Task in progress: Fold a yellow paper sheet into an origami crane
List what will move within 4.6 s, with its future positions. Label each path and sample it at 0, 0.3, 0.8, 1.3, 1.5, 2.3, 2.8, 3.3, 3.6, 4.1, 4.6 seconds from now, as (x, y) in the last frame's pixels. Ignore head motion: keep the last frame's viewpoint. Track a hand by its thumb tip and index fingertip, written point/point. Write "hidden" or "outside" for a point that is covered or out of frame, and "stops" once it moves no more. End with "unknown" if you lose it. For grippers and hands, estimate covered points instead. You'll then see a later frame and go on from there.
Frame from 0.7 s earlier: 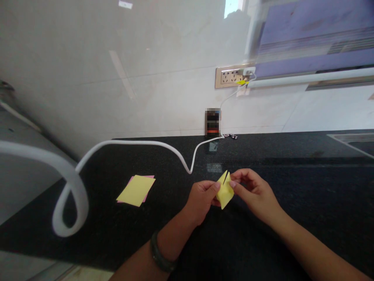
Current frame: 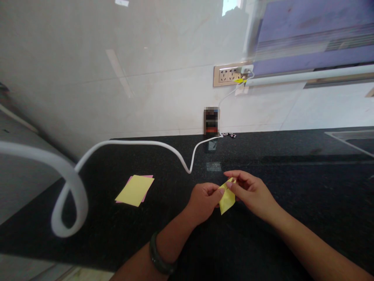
folded yellow origami paper: (227, 196) (224, 202) (221, 172) (215, 177) (215, 178) (218, 179) (221, 177) (219, 178) (218, 179) (217, 182) (217, 184)
left hand: (224, 189)/(227, 196) (223, 194)/(224, 198) (216, 179)/(221, 174) (220, 183)/(221, 188) (220, 183)/(222, 185) (223, 186)/(223, 186) (223, 186)/(225, 187) (224, 189)/(222, 183) (223, 188)/(223, 188) (220, 186)/(223, 195) (220, 185)/(218, 188)
right hand: (228, 183)/(224, 176) (230, 190)/(229, 194) (228, 181)/(229, 188) (220, 187)/(222, 195) (224, 186)/(226, 183) (225, 186)/(224, 185) (225, 183)/(224, 189) (222, 188)/(225, 194) (222, 190)/(222, 196) (221, 192)/(226, 200) (221, 191)/(226, 199)

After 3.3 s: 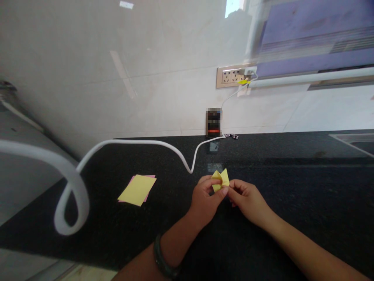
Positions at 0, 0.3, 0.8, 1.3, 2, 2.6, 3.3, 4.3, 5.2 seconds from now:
folded yellow origami paper: (221, 180) (220, 181) (219, 183) (219, 185) (219, 193) (222, 196) (223, 198) stops
left hand: (227, 190)/(224, 184) (225, 190)/(225, 189) (222, 188)/(225, 196) (222, 187)/(220, 189) (217, 183)/(220, 187) (219, 183)/(221, 188) (217, 181)/(221, 190) (222, 187)/(221, 192) (221, 185)/(221, 191)
right hand: (224, 189)/(227, 196) (224, 191)/(224, 198) (223, 193)/(228, 201) (223, 193)/(228, 200) (223, 191)/(225, 186) (226, 189)/(219, 185) (225, 190)/(220, 186) (224, 190)/(222, 190) (223, 191)/(225, 192)

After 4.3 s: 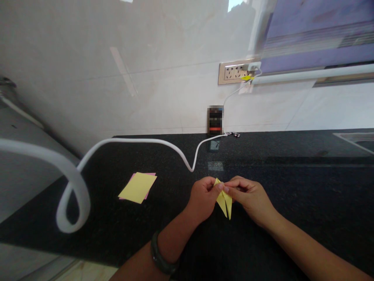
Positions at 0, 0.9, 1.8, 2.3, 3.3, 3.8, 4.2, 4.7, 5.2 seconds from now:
left hand: (223, 185)/(223, 190) (222, 184)/(222, 189) (219, 181)/(221, 186) (221, 183)/(222, 189) (222, 184)/(222, 186) (224, 189)/(224, 185) (227, 191)/(224, 185) (230, 199)/(228, 189) (225, 190)/(219, 180)

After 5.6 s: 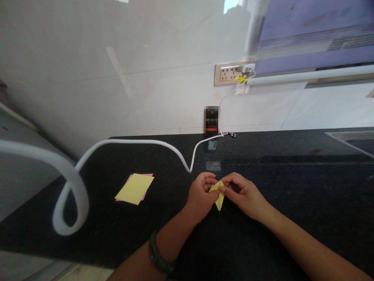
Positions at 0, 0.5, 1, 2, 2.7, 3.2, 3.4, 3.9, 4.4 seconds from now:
folded yellow origami paper: (219, 194) (220, 194) (217, 177) (224, 187) (217, 186) (216, 190) (215, 187) (218, 190) (220, 191)
left hand: (221, 190)/(215, 178) (223, 197)/(219, 178) (213, 177)/(214, 173) (228, 194)/(228, 181) (219, 184)/(219, 182) (221, 188)/(218, 182) (219, 184)/(220, 184) (219, 184)/(219, 184) (215, 181)/(221, 186)
right hand: (224, 188)/(222, 188) (225, 186)/(224, 187) (225, 184)/(225, 187) (225, 183)/(225, 180) (227, 179)/(224, 183) (223, 184)/(220, 186) (223, 183)/(220, 184) (222, 185)/(219, 188) (222, 185)/(223, 189)

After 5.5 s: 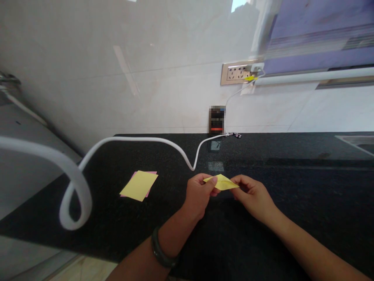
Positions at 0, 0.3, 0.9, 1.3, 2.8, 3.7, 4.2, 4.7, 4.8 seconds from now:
folded yellow origami paper: (222, 183) (224, 182) (226, 187) (227, 188) (227, 185) (230, 186) (231, 187) stops
left hand: (218, 177)/(217, 180) (219, 179)/(217, 182) (224, 185)/(225, 180) (223, 186)/(224, 180) (223, 186)/(223, 180) (225, 190)/(224, 176) (227, 190)/(222, 176) stops
right hand: (229, 187)/(228, 187) (228, 188)/(228, 182) (229, 187)/(226, 187) (230, 186)/(225, 185) (237, 180)/(229, 180) (228, 186)/(228, 185) (228, 185)/(227, 185) (234, 180)/(232, 191) (234, 180)/(233, 192)

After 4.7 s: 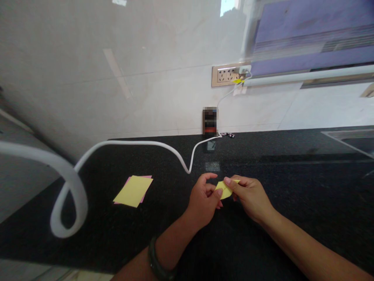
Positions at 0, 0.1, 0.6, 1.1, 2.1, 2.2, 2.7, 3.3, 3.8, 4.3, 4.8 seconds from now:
folded yellow origami paper: (225, 189) (225, 189) (224, 187) (222, 190) (221, 192) (221, 193) (218, 187) (219, 186) (220, 182) (224, 180) (226, 180)
left hand: (223, 189)/(217, 179) (224, 190)/(218, 179) (222, 189)/(216, 178) (221, 187)/(223, 186) (226, 193)/(225, 194) (226, 192)/(226, 194) (222, 189)/(222, 192) (218, 182)/(221, 190) (211, 178)/(210, 191) (212, 177)/(215, 181) (219, 184)/(220, 192)
right hand: (227, 180)/(226, 191) (227, 179)/(227, 191) (234, 172)/(226, 184) (224, 186)/(225, 183) (225, 182)/(222, 180) (225, 183)/(224, 186) (225, 182)/(227, 187) (228, 179)/(230, 187) (230, 177)/(233, 184) (233, 175)/(238, 183) (220, 188)/(219, 191)

